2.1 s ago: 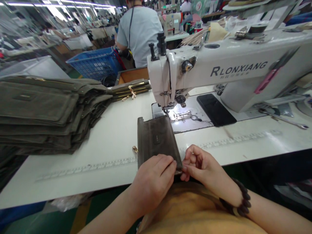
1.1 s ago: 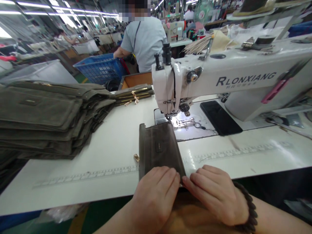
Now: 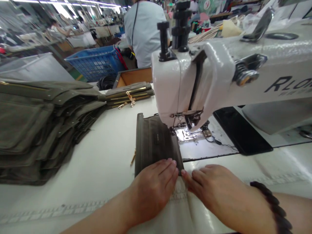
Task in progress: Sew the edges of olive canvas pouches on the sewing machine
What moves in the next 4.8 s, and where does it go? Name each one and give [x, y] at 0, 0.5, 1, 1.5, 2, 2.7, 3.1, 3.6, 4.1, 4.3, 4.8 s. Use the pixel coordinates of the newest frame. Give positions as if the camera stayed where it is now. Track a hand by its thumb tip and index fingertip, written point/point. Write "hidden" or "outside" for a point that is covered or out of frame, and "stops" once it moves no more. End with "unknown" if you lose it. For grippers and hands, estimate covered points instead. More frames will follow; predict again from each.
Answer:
olive canvas zip pouch: [156, 144] [154, 129] [151, 120] [148, 117] [148, 118] [151, 174] [149, 173] [149, 172] [149, 169] [148, 166] [148, 161]
left hand: [174, 182]/[179, 173] [171, 156]/[174, 151] [168, 140]/[171, 138] [167, 138]/[170, 136] [166, 135]/[170, 135] [175, 163]/[176, 151] [174, 161]/[176, 147] [176, 165]/[178, 149] [177, 166]/[179, 149] [176, 159]/[178, 145] [184, 179]/[183, 162]
right hand: [196, 186]/[184, 180] [183, 161]/[178, 153] [180, 151]/[175, 144] [181, 149]/[176, 144] [180, 151]/[175, 143] [188, 156]/[180, 151] [191, 159]/[189, 160] [190, 162]/[188, 163] [193, 166]/[181, 158] [191, 162]/[179, 153] [193, 173]/[186, 164]

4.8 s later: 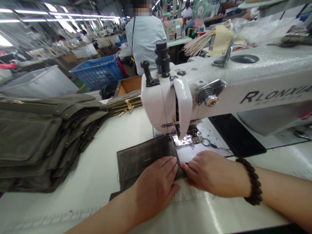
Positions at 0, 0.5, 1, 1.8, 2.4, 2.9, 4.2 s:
olive canvas zip pouch: [147, 166] [147, 165] [146, 159] [145, 145] [145, 142] stops
left hand: [180, 183]/[180, 166] [175, 180]/[181, 165] [174, 169]/[179, 156] [170, 152]/[174, 147] [170, 152]/[171, 144] [170, 151]/[171, 149] [168, 156]/[169, 152]
right hand: [190, 177]/[184, 168] [188, 177]/[182, 172] [188, 168]/[178, 161] [182, 150]/[179, 151] [180, 148]/[184, 145] [192, 158]/[207, 158] [183, 148]/[179, 153]

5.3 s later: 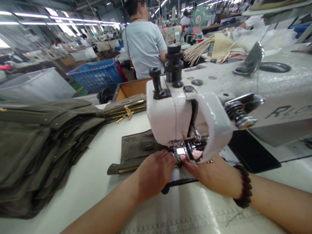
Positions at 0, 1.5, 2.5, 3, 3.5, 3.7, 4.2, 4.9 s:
olive canvas zip pouch: [147, 151] [147, 147] [129, 149] [123, 95] [125, 103] stops
olive canvas zip pouch: [15, 140] [15, 140] [15, 140] [15, 140] [15, 140] [15, 140] [15, 140] outside
left hand: [169, 164]/[174, 164] [169, 160]/[173, 157] [137, 151]/[141, 154] [133, 93]/[136, 90] outside outside/[12, 155] outside/[0, 159] unknown
right hand: [191, 160]/[183, 160] [192, 156]/[182, 154] [190, 167]/[186, 164] unknown

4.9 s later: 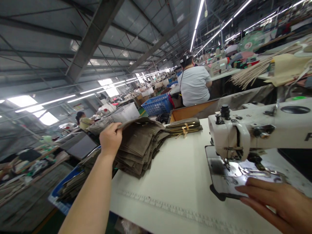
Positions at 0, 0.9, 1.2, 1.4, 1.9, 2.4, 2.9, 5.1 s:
olive canvas zip pouch: [131, 125] outside outside outside outside outside outside [194, 217]
left hand: [122, 128]/[125, 125] outside/[213, 222] outside outside outside/[242, 214] [231, 233]/[230, 223] [231, 224]/[226, 220] [217, 179]/[219, 180]
right hand: [246, 201]/[234, 191] outside outside outside [241, 233]/outside outside outside unknown

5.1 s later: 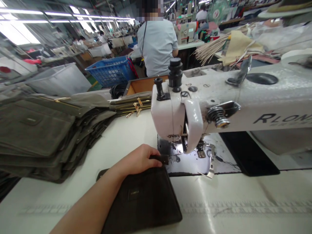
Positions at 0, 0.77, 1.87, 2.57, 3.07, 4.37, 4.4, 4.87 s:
olive canvas zip pouch: [140, 195] [140, 198] [140, 208] [143, 202] [140, 199] [155, 167] stops
left hand: [161, 165]/[163, 163] [161, 166]/[162, 165] [165, 166]/[165, 168] [165, 165]/[167, 165] [166, 161]/[163, 162] [171, 137]/[175, 132] stops

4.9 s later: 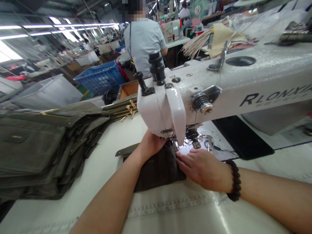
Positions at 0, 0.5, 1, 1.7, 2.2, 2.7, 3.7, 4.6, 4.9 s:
olive canvas zip pouch: [156, 166] [155, 166] [153, 163] [153, 164] [152, 161] [151, 158] [145, 158] stops
metal swing-away seam guide: [210, 144] [210, 144] [210, 144] [210, 144] [210, 144] [210, 144] [208, 156] [188, 145] [188, 145]
right hand: [184, 167]/[178, 163] [183, 166]/[178, 163] [182, 164]/[177, 161] [181, 167]/[175, 163] [180, 160]/[174, 157] [180, 158]/[173, 155] [211, 171]/[209, 164] [182, 169]/[182, 168] [182, 172]/[186, 173]

